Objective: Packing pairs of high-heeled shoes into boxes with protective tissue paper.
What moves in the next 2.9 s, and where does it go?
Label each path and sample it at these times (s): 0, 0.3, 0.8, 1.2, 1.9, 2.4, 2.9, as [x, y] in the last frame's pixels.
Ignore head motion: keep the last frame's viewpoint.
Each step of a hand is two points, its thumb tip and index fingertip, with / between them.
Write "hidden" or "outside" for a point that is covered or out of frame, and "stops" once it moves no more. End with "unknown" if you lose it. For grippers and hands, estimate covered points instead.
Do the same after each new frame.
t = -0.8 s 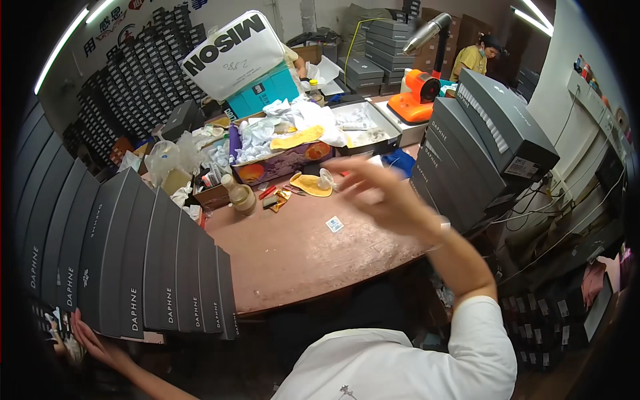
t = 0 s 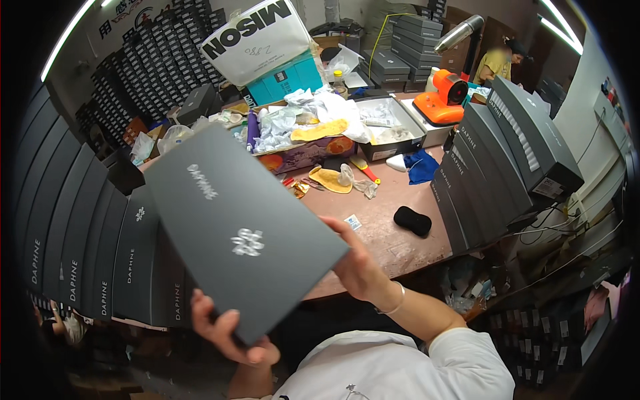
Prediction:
gray DAPHNE shoebox lid: [240, 228] [336, 254] [317, 243] [253, 271] stops
white ribbed foam sheet: hidden hidden [347, 223] [339, 253] [286, 258] [283, 253] [277, 254]
small clear plastic packet with label: hidden hidden hidden hidden [324, 241] [328, 257] [317, 270]
white tissue wrapping: hidden hidden hidden hidden [347, 234] [347, 234] [332, 232]
left hand: [253, 356]/[217, 305] [310, 278]/[311, 272] [278, 276]/[269, 261] [308, 299]/[303, 284] [304, 265]/[297, 255] [312, 264]/[311, 251] [298, 259]/[309, 250]
right hand: [354, 253]/[315, 216] [372, 270]/[369, 261] [341, 257]/[338, 255] [366, 264]/[366, 252] [329, 268]/[324, 257] [328, 262]/[329, 255] [324, 252]/[321, 236]

